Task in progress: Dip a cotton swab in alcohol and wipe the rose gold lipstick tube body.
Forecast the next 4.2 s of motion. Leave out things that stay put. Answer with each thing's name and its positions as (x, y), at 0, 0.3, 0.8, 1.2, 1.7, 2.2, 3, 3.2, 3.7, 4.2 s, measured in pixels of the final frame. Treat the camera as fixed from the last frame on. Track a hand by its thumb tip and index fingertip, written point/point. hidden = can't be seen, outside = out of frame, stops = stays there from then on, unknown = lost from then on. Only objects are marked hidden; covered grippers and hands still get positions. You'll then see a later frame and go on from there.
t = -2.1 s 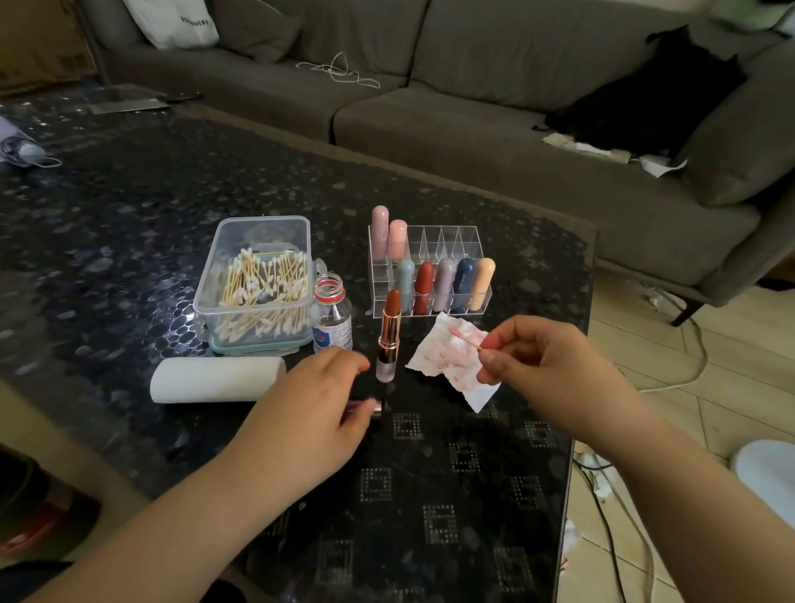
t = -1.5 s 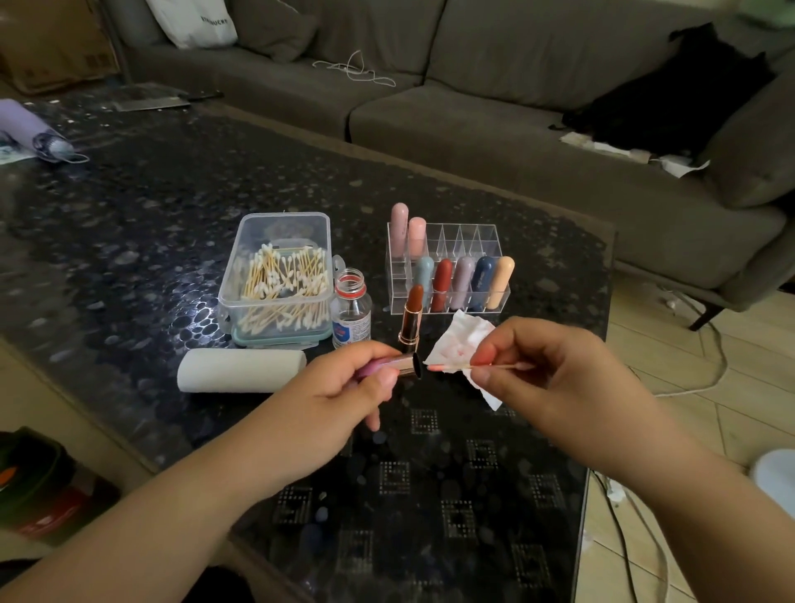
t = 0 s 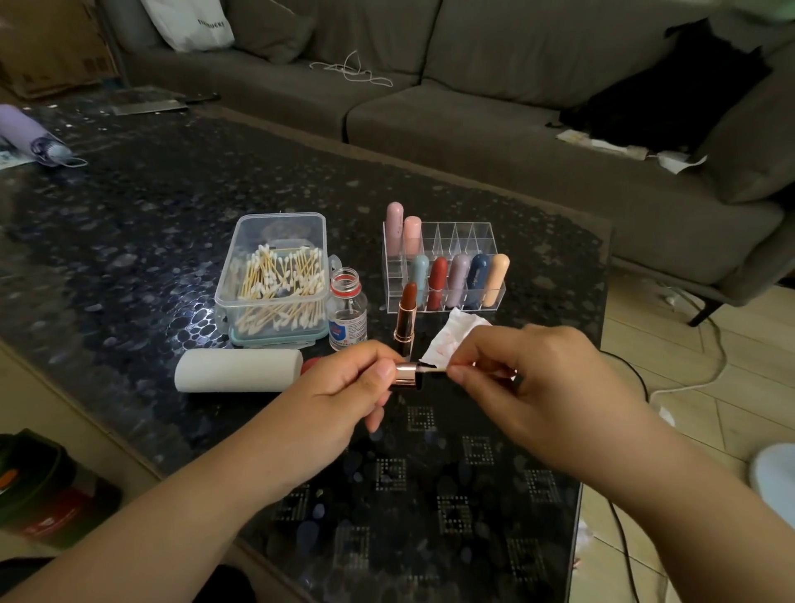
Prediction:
pink-stained cotton swab: (445, 369) (445, 370) (442, 379) (456, 387) (445, 397) stops
metallic purple lipstick cap: (396, 373) (395, 372) (403, 382) (363, 372) (371, 384) hidden hidden hidden hidden (364, 378)
rose gold lipstick: (405, 326) (405, 326) (405, 326) (405, 326) (405, 326) (413, 307) (441, 323) (439, 322) (398, 328) (319, 307)
left hand: (397, 364)/(418, 382) (396, 365)/(414, 384) (403, 372)/(413, 396) (378, 375)/(384, 365) (385, 379)/(390, 346) (426, 356)/(398, 320) (439, 344)/(453, 348) (447, 341)/(451, 337) (384, 352)/(414, 347) (318, 328)/(331, 321)
right hand: (446, 374)/(447, 381) (447, 380)/(445, 388) (436, 377)/(444, 390) (451, 380)/(448, 383) (402, 342)/(419, 292) (397, 295)/(410, 312) (425, 295)/(435, 325) (429, 287)/(431, 322) (406, 306)/(378, 315) (360, 388)/(353, 360)

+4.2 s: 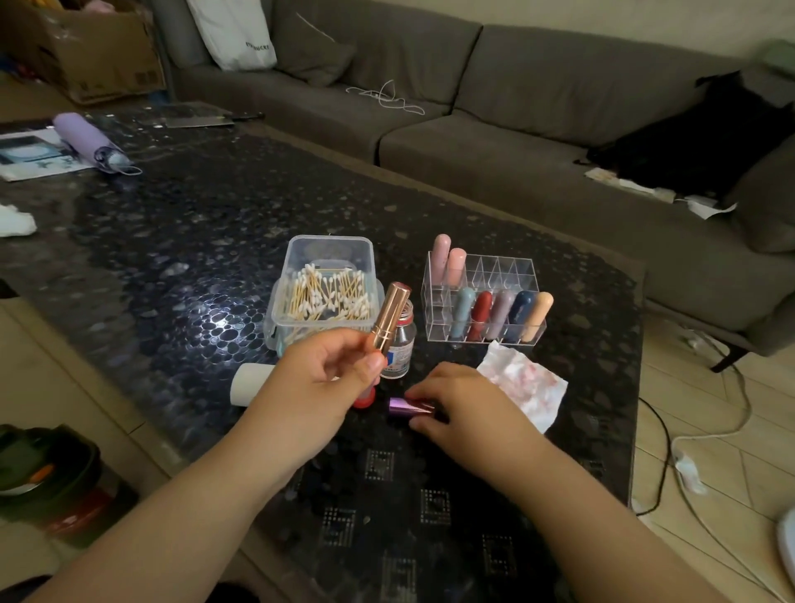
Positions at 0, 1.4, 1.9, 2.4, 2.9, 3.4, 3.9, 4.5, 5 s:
pink-stained cotton swab: (487, 431) (487, 431) (487, 431) (487, 431) (487, 431) (487, 431) (487, 431) (489, 432) (465, 431)
metallic purple lipstick cap: (411, 407) (525, 344) (507, 343) (519, 189) (488, 212) (482, 236) stops
rose gold lipstick: (381, 336) (480, 375) (471, 373) (501, 224) (479, 245) (475, 265) (478, 257) stops
left hand: (378, 356)/(391, 350) (487, 384)/(497, 381) (481, 385)/(488, 371) (454, 236)/(448, 221) (455, 256)/(452, 242) (452, 256)/(443, 247) (458, 253)/(451, 242) (425, 399)/(417, 381) (424, 383)/(419, 368)
right hand: (406, 416)/(398, 387) (521, 348)/(521, 326) (484, 365)/(506, 317) (505, 205)/(518, 158) (478, 225)/(490, 187) (477, 244)/(482, 214) (506, 268)/(505, 251) (485, 423)/(475, 417) (454, 415)/(451, 408)

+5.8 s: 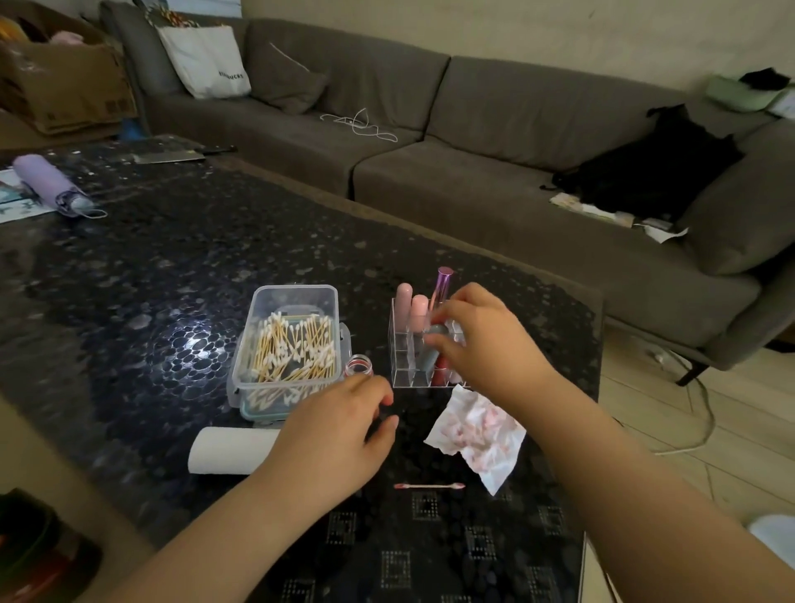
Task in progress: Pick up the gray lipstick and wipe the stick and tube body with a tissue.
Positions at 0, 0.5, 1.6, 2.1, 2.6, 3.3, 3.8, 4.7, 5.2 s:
gray lipstick with red stick: (431, 347) (429, 461) (406, 430) (417, 433) (427, 433) (426, 431) (432, 437) (433, 440) (423, 440)
gray lipstick cap: (436, 331) (454, 450) (419, 431) stops
left hand: (404, 407)/(399, 391) (436, 468)/(438, 466) (411, 452)/(409, 429) (433, 456)/(421, 442) (416, 445)/(439, 453) (436, 460)/(429, 462) (434, 451)/(438, 469) (452, 470)/(445, 470) (440, 473)/(424, 461)
right hand: (424, 326)/(426, 311) (458, 427)/(453, 439) (448, 413)/(432, 396) (441, 425)/(422, 409) (445, 416)/(428, 404) (449, 420)/(434, 409) (443, 412)/(428, 403) (448, 420)/(430, 425) (441, 420)/(420, 411)

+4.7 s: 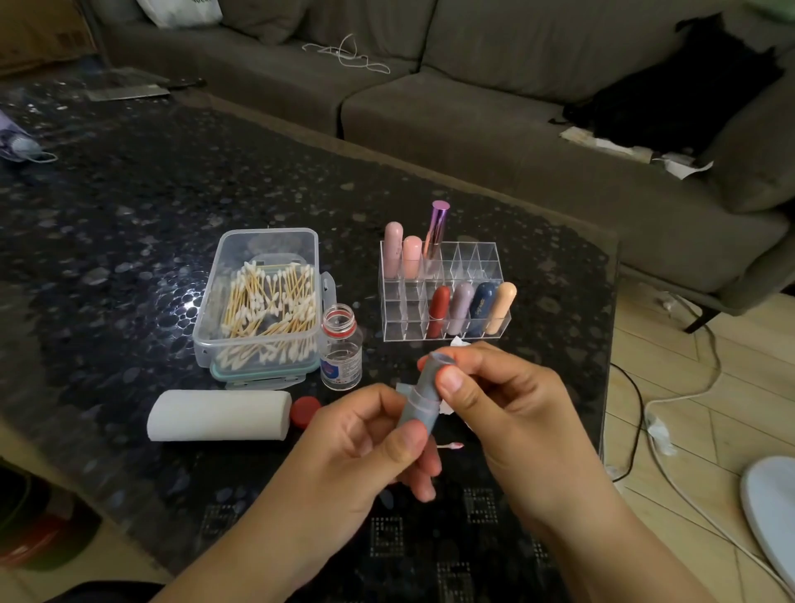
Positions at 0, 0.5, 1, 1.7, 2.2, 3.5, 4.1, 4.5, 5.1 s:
left hand: (444, 440)/(437, 436) (431, 440)/(413, 424) (445, 451)/(432, 443) (432, 422)/(442, 447) (441, 432)/(437, 406) (430, 413)/(452, 413) (423, 396)/(469, 438) (426, 419)/(456, 436) (422, 402)/(452, 438)
right hand: (440, 377)/(417, 384) (431, 378)/(407, 366) (433, 380)/(411, 386) (429, 367)/(402, 381) (435, 368)/(407, 371) (433, 363)/(408, 368) (437, 377)/(406, 363) (443, 386)/(407, 383) (449, 372)/(412, 381)

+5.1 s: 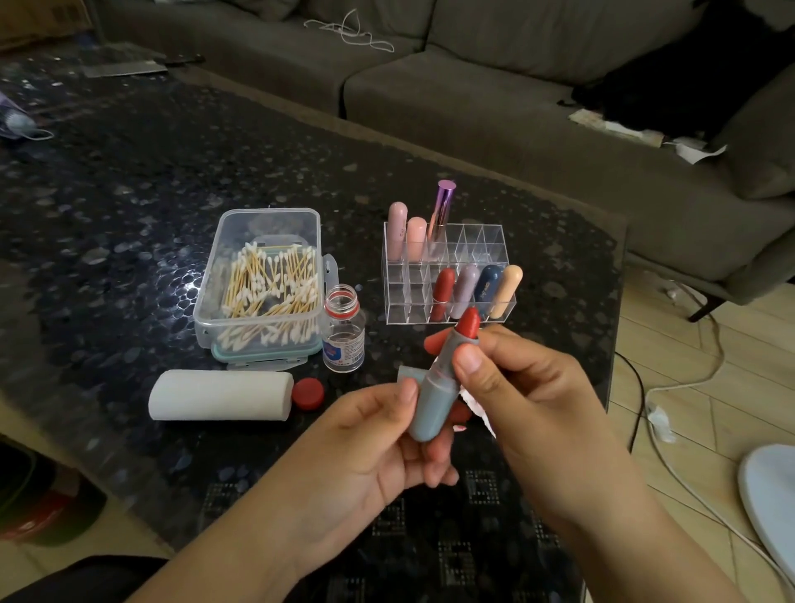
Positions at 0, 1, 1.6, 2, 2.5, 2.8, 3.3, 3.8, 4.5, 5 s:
gray lipstick with red stick: (441, 379) (394, 340) (422, 346) (424, 333) (410, 327) (398, 326) (409, 325) (445, 351) (455, 357) (451, 359)
stained white tissue: (475, 404) (478, 372) (493, 376) (495, 350) (453, 376) (454, 397) (477, 367) (463, 359) (432, 345) (426, 343)
left hand: (429, 382)/(458, 419) (386, 351)/(414, 362) (417, 361)/(432, 370) (433, 349)/(446, 362) (421, 349)/(430, 348) (398, 354)/(416, 347) (413, 358)/(422, 338) (448, 376)/(471, 368) (466, 403)/(470, 395) (446, 373)/(467, 400)
right hand: (457, 351)/(418, 361) (475, 398)/(481, 353) (493, 376)/(494, 388) (505, 372)/(486, 343) (499, 339)/(490, 304) (497, 355)/(491, 327) (508, 345)/(506, 342) (478, 340)/(451, 353) (466, 347)/(429, 367) (463, 345)/(420, 360)

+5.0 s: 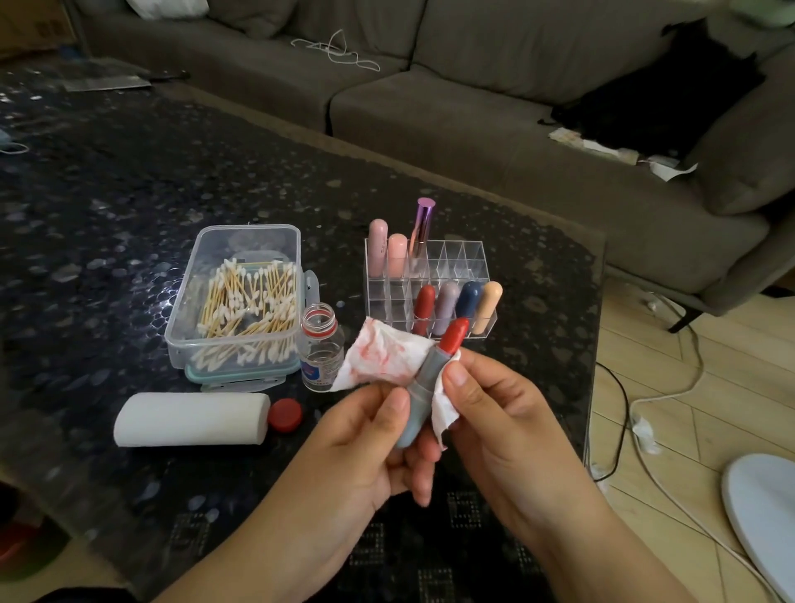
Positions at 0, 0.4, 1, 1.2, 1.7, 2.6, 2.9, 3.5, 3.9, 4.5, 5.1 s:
gray lipstick with red stick: (426, 380) (426, 382) (429, 382) (430, 377) (432, 374) (437, 375) (434, 376) (437, 374) (429, 373) (367, 378) (363, 385)
stained white tissue: (401, 363) (402, 364) (405, 365) (404, 358) (405, 362) (408, 360) (408, 362) (417, 381) (447, 418) (419, 380) (432, 409)
left hand: (420, 395)/(442, 422) (406, 389)/(452, 417) (412, 394)/(452, 426) (439, 410)/(439, 416) (438, 415)/(439, 405) (433, 410)/(431, 412) (424, 384)/(439, 402) (420, 395)/(447, 413) (441, 434)/(445, 397) (381, 408)/(373, 387) (382, 409)/(369, 397)
right hand: (438, 366)/(396, 380) (438, 363)/(397, 380) (442, 367)/(402, 384) (442, 362)/(404, 383) (442, 367)/(396, 376) (449, 359)/(411, 400) (452, 353)/(411, 397) (449, 357)/(415, 404) (445, 375)/(415, 397) (410, 361)/(399, 321) (408, 357)/(403, 335)

